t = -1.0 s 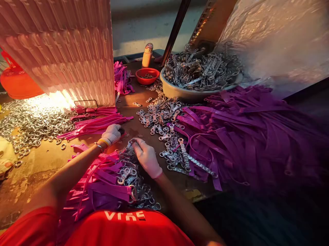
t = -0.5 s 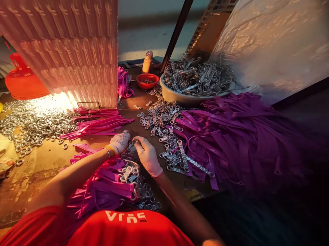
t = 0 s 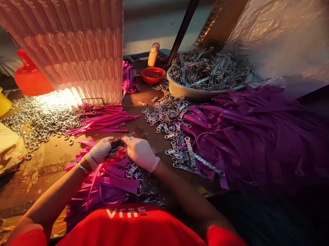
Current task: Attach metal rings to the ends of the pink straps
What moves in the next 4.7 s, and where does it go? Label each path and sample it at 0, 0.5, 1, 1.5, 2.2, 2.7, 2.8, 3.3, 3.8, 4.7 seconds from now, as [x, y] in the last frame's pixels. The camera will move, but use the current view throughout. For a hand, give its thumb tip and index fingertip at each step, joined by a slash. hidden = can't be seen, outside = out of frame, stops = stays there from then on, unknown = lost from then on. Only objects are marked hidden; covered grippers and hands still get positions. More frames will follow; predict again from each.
pink strap: [109, 156] [107, 160] [106, 162] [106, 164] [113, 155] [113, 153] [113, 153] hidden hidden hidden
metal ring with clasp: [122, 141] [120, 148] [119, 149] [122, 150] [129, 153] [132, 147] [132, 147] hidden hidden hidden
metal ring with clasp: hidden hidden hidden hidden hidden [154, 122] [153, 126] [113, 159] [115, 158] [131, 138]
left hand: [122, 140]/[118, 147] [118, 153]/[118, 156] [116, 157]/[119, 159] [123, 151]/[119, 159] [120, 153]/[124, 149] [111, 165]/[116, 162] [112, 171]/[119, 168] [114, 157]/[112, 165] [116, 154]/[116, 159] unknown
right hand: [128, 145]/[123, 142] [127, 150]/[126, 150] [123, 149]/[120, 148] [126, 152]/[124, 144] [126, 146]/[133, 147] [155, 124]/[157, 122] [153, 128]/[153, 128] [123, 160]/[114, 154] [118, 160]/[118, 150] [133, 139]/[131, 139]

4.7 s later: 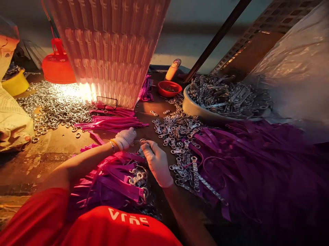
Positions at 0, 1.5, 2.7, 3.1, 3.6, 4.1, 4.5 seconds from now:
pink strap: hidden [108, 150] [120, 154] hidden hidden hidden hidden
metal ring with clasp: [143, 143] [125, 157] [141, 153] hidden hidden hidden hidden
metal ring with clasp: hidden hidden [154, 130] [118, 153] [122, 156] [131, 148] [137, 146]
right hand: [145, 144]/[140, 144] [125, 161]/[126, 154] [154, 131]/[153, 130] [121, 158]/[114, 149] [122, 160]/[119, 151] [131, 152]/[131, 156] [138, 148]/[134, 146]

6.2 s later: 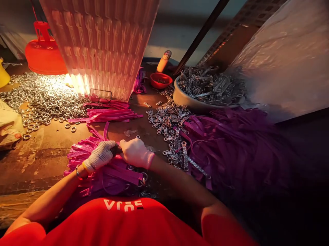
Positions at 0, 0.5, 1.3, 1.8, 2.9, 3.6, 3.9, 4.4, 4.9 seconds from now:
pink strap: [106, 133] [114, 142] hidden hidden hidden hidden hidden hidden hidden
pink strap: hidden hidden hidden hidden [116, 114] [107, 127] [105, 130] [107, 133] [108, 134]
metal ring with clasp: [119, 146] [136, 140] hidden hidden hidden hidden hidden hidden hidden
metal ring with clasp: hidden hidden [124, 142] [119, 145] [141, 133] [132, 136] [124, 140] [123, 142] [122, 144]
handful of metal rings: hidden [90, 150] [100, 157] [108, 164] hidden hidden hidden hidden hidden
left hand: [119, 148]/[117, 154] [97, 135]/[102, 138] [114, 143]/[115, 134] [119, 145]/[119, 146] [129, 114]/[131, 114] [128, 136]/[128, 137] [125, 135]/[118, 144] [123, 148]/[120, 152] [122, 147]/[118, 153]
right hand: [119, 151]/[123, 147] [149, 130]/[147, 131] [124, 147]/[121, 140] [124, 150]/[118, 141] [141, 133]/[138, 137] [133, 137]/[127, 132] [126, 143]/[122, 140] [125, 143]/[122, 141] [123, 147]/[124, 145]

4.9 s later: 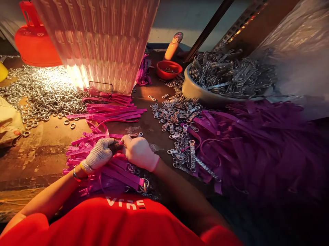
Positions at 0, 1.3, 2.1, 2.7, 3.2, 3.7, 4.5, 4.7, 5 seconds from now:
pink strap: [106, 133] [115, 140] hidden hidden hidden hidden hidden hidden hidden
pink strap: hidden hidden hidden hidden hidden [95, 132] [108, 131] stops
metal ring with clasp: hidden [129, 137] [123, 141] [121, 147] [123, 144] [132, 138] [126, 141] [125, 141] [123, 140]
handful of metal rings: hidden [100, 156] hidden hidden [110, 162] hidden hidden hidden hidden
left hand: [122, 146]/[117, 152] [100, 126]/[115, 136] [122, 142]/[122, 149] [121, 146]/[118, 156] [123, 142]/[117, 152] [91, 128]/[91, 127] [125, 142]/[122, 150] [127, 145]/[120, 154] [121, 148]/[119, 154]
right hand: [123, 146]/[125, 143] [131, 136]/[125, 133] [124, 144]/[121, 135] [121, 146]/[122, 148] [121, 150]/[124, 149] [134, 143]/[130, 143] [130, 147]/[125, 140] [131, 148]/[126, 143] [127, 146]/[124, 138]

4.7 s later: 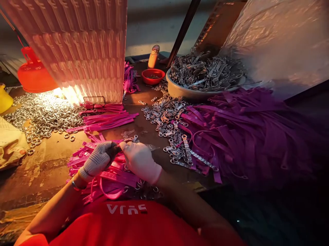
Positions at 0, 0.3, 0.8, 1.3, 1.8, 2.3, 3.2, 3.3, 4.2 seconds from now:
pink strap: [103, 139] [104, 138] [104, 140] [109, 140] hidden hidden hidden hidden hidden
pink strap: hidden hidden hidden hidden hidden hidden hidden [109, 122] [106, 129]
metal ring with clasp: [121, 146] [119, 145] [120, 149] [135, 139] hidden hidden hidden hidden hidden
metal ring with clasp: hidden hidden hidden hidden [149, 132] [121, 144] [134, 137] [133, 138] [124, 138]
handful of metal rings: hidden hidden hidden [78, 150] [106, 155] hidden hidden hidden hidden
left hand: [121, 148]/[116, 157] [117, 152]/[116, 158] [118, 155]/[120, 159] [85, 134]/[87, 137] [106, 135]/[117, 139] [112, 155]/[109, 135] [127, 127]/[128, 126] [126, 118]/[127, 116] [121, 134]/[118, 141]
right hand: [126, 151]/[122, 147] [122, 149]/[119, 143] [119, 157]/[124, 153] [144, 131]/[148, 130] [153, 133]/[152, 131] [123, 146]/[118, 140] [133, 138]/[131, 139] [135, 139]/[132, 140] [126, 140]/[122, 136]

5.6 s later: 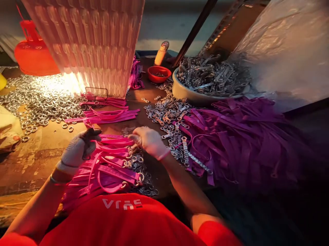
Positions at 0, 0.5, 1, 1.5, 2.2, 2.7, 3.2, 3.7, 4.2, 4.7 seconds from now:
pink strap: hidden hidden hidden hidden hidden hidden hidden [108, 114] [102, 125] [100, 149]
metal ring with clasp: hidden [135, 134] [110, 142] [113, 141] [111, 147] [118, 148] [139, 132] [139, 134] [120, 131] [117, 151]
handful of metal rings: [86, 152] [102, 147] hidden hidden hidden hidden hidden hidden hidden hidden
left hand: [95, 131]/[101, 134] [103, 133]/[105, 133] [109, 139]/[108, 132] [112, 147]/[109, 137] [108, 155]/[111, 141] [115, 151]/[119, 140] [131, 121]/[130, 120] [121, 113]/[121, 113] [116, 132]/[113, 139] [120, 162]/[114, 169]
right hand: [130, 137]/[135, 138] [137, 133]/[135, 131] [111, 144]/[108, 136] [113, 140]/[116, 134] [113, 149]/[114, 149] [117, 152]/[125, 153] [137, 134]/[137, 141] [141, 134]/[137, 130] [124, 134]/[119, 130] [123, 155]/[117, 149]

